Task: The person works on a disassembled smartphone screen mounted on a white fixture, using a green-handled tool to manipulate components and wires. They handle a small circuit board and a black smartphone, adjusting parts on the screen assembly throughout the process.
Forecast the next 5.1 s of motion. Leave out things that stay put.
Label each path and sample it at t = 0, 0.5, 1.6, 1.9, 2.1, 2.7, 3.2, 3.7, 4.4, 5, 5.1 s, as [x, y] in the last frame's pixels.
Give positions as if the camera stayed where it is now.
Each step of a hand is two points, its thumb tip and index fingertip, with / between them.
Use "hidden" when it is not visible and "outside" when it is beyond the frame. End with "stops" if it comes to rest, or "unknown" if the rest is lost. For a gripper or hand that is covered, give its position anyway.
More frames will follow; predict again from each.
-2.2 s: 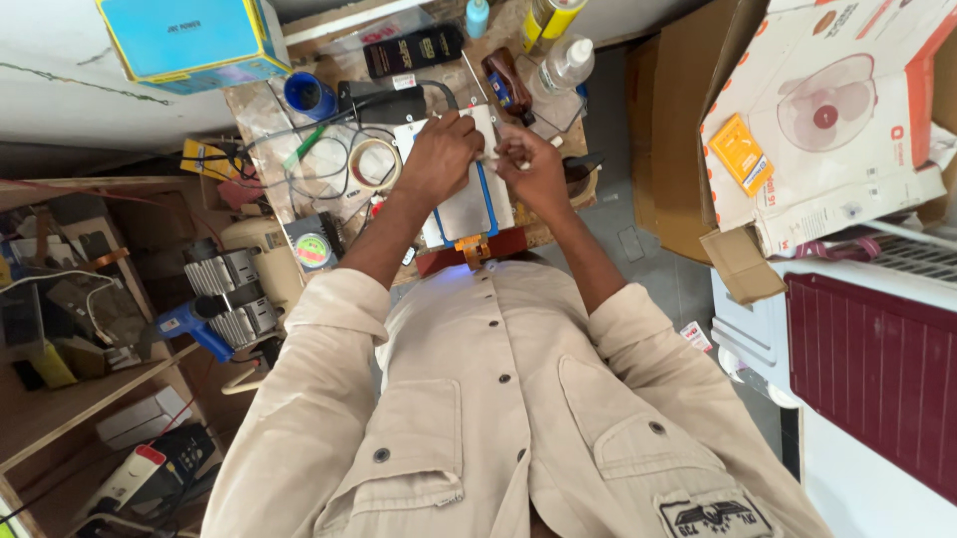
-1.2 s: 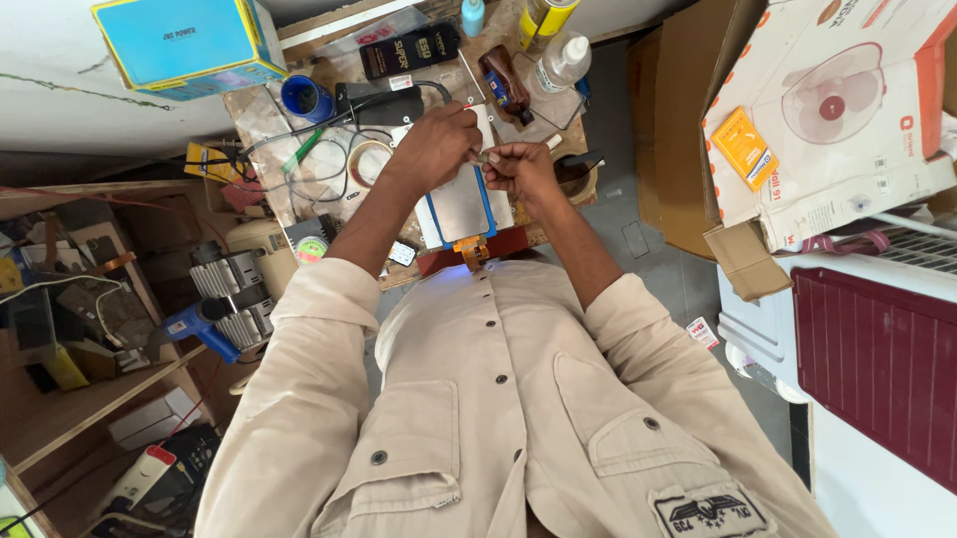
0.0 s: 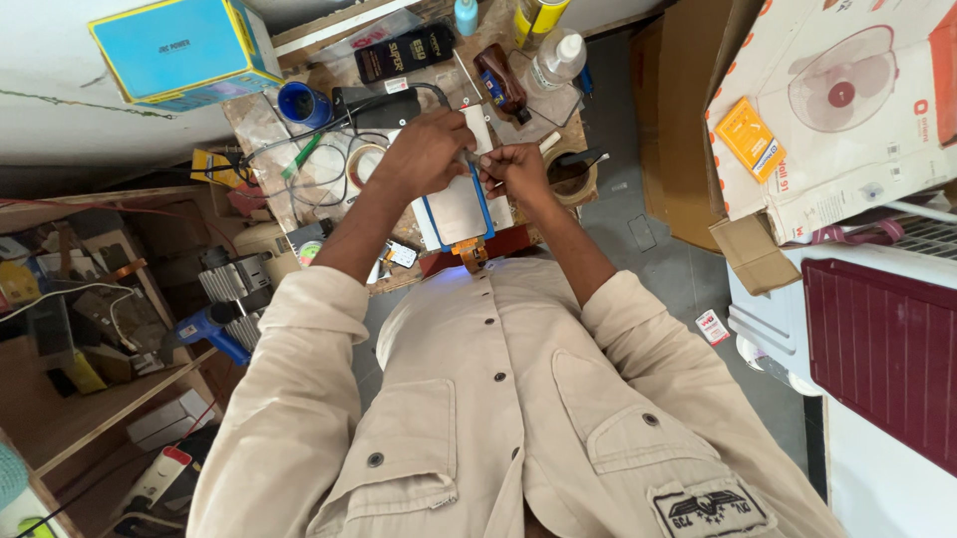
right hand: [483, 159]/[479, 166] [477, 167]/[477, 152] [484, 163]/[474, 163] [480, 169]/[472, 156] [472, 168]/[470, 158] [473, 161]/[468, 164] [470, 168]/[467, 164] [473, 165]/[465, 169] [471, 172]/[467, 167] [476, 167]/[495, 120] [478, 166]/[494, 122]

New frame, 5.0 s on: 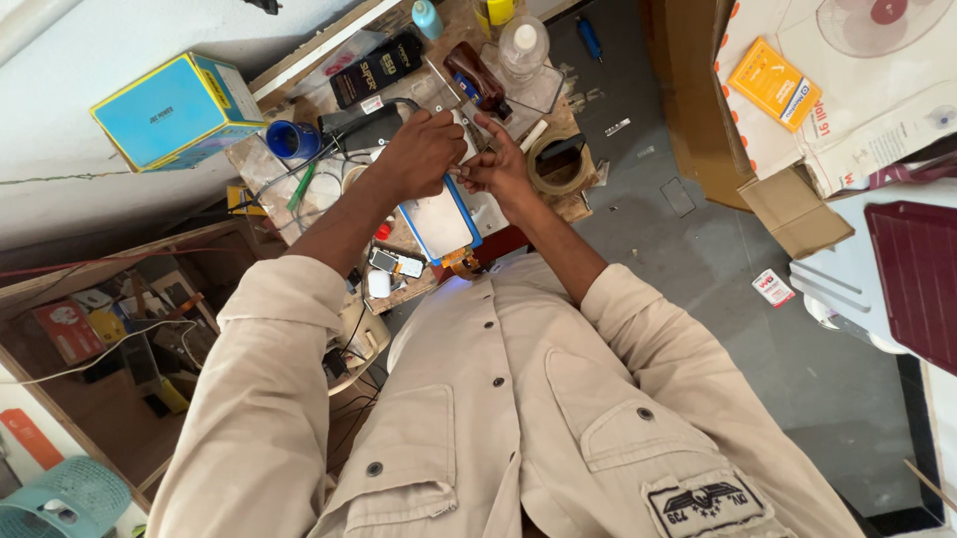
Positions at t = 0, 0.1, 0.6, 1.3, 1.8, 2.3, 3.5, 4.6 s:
thin cutting wire with small pale tab: [462, 166] [460, 163] [469, 150] [455, 143] [447, 131] [440, 142] [462, 156] [468, 145]
left hand: [444, 173]/[451, 161] [441, 171]/[450, 159] [445, 161]/[458, 149] [451, 143]/[439, 139] [446, 139]/[433, 127] [433, 144]/[431, 142] [445, 159]/[451, 152] [465, 159]/[462, 143]
right hand: [463, 170]/[478, 118] [465, 168]/[478, 120] [473, 159]/[480, 116] [460, 157]/[454, 141] [457, 147]/[449, 139] [449, 147]/[444, 148] [467, 159]/[467, 162] [478, 151]/[478, 163]

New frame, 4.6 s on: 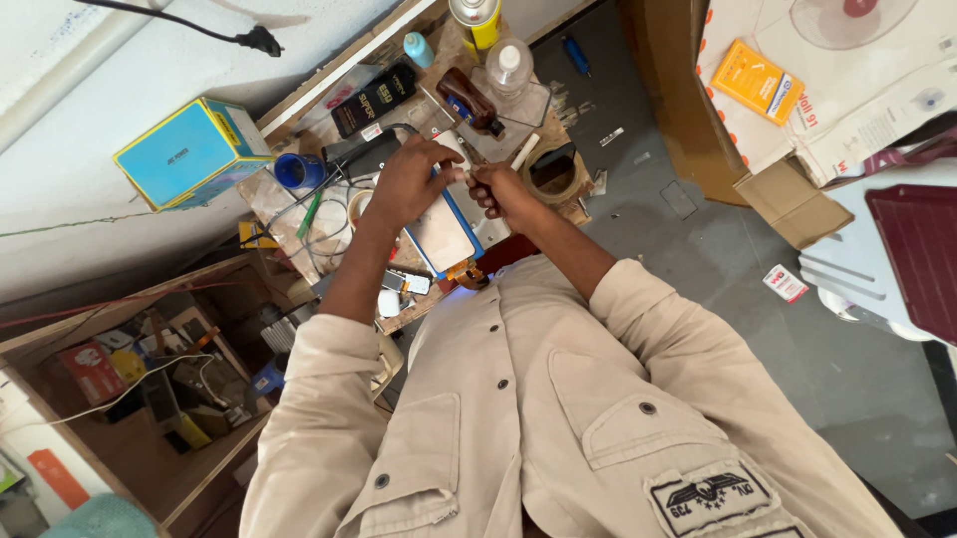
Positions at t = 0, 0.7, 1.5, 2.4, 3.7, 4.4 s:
small wire spool with green label: hidden [329, 297] [329, 297] [329, 297] hidden [353, 305]
thin cutting wire with small pale tab: [464, 167] [464, 166] [459, 163] [450, 169] [536, 162] [522, 152]
left hand: [460, 181]/[457, 166] [454, 178]/[457, 164] [456, 175]/[448, 166] [448, 170]/[442, 169] [388, 245]/[356, 220] [371, 308]/[347, 291]
right hand: [474, 172]/[474, 183] [468, 165]/[466, 162] [468, 170]/[467, 148] [455, 184]/[452, 161] [534, 171]/[529, 158] [523, 154]/[519, 145]

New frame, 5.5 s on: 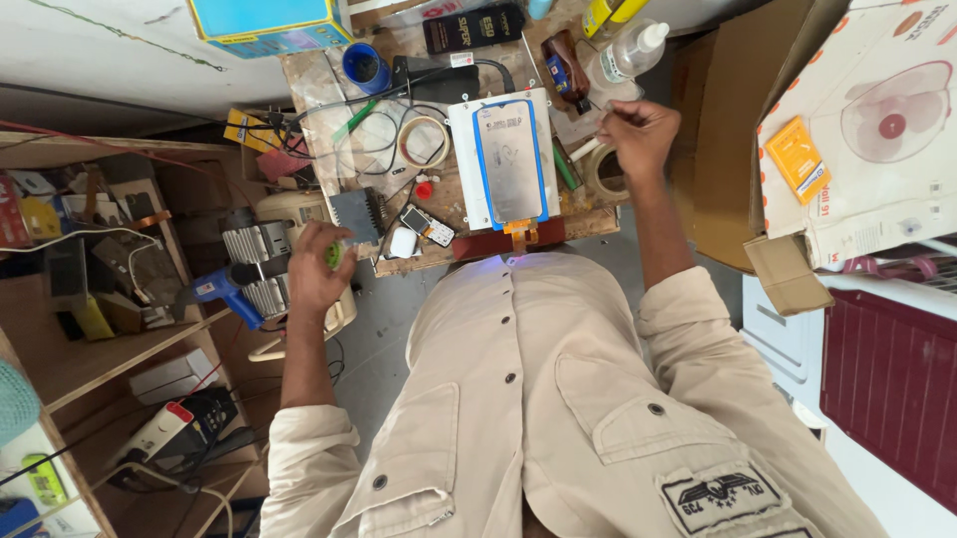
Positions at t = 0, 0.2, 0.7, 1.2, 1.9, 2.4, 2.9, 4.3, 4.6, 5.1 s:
small wire spool with green label: [335, 254] [362, 247] [408, 201] [374, 210] [346, 201] [353, 221] stops
thin cutting wire with small pale tab: [607, 114] [641, 103] [712, 116] [697, 146] [709, 147] [684, 134] [649, 157] [583, 164] [590, 162] [564, 164]
left hand: [351, 250]/[347, 234] [380, 248]/[377, 227] [419, 209]/[417, 184] [383, 217]/[381, 197] [368, 214]/[352, 183] [504, 177]/[504, 141] [624, 166]/[624, 166] [556, 178]/[568, 171] [550, 166]/[567, 163] [539, 158]/[549, 158]
right hand: [610, 112]/[610, 106] [645, 104]/[645, 98] [716, 114]/[724, 103] [701, 148]/[708, 137] [705, 147]/[716, 138] [684, 137]/[690, 120] [647, 159]/[652, 151] [588, 169]/[590, 162] [586, 161]/[591, 155] [560, 171]/[561, 164]

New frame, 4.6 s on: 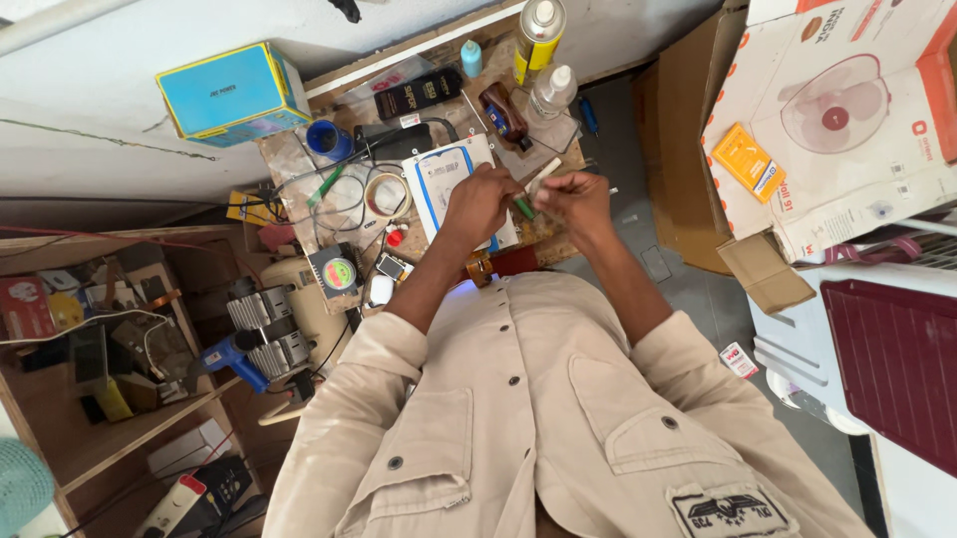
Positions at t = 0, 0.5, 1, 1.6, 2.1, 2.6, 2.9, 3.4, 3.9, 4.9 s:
small wire spool with green label: [338, 273] [338, 273] [338, 273] [335, 276] [352, 297] [334, 308] [339, 308] [393, 280] hidden hidden
thin cutting wire with small pale tab: [540, 193] [517, 197] [498, 193] [504, 189] [513, 181] [520, 178] [538, 174] [616, 169] [674, 174] [524, 193]
left hand: [503, 201]/[518, 196] [493, 196]/[501, 194] [479, 206]/[486, 206] [368, 280]/[345, 258] [362, 290]/[353, 275] [343, 294]/[341, 290] [347, 294]/[345, 288] [403, 274]/[400, 251] [428, 242]/[440, 206] [315, 314]/[319, 279]
right hand: [537, 192]/[540, 186] [516, 204]/[516, 197] [512, 206]/[505, 196] [509, 191]/[493, 184] [510, 179]/[507, 178] [517, 172]/[517, 172] [534, 169]/[535, 168] [622, 154]/[622, 155] [674, 166]/[672, 168] [522, 191]/[522, 185]

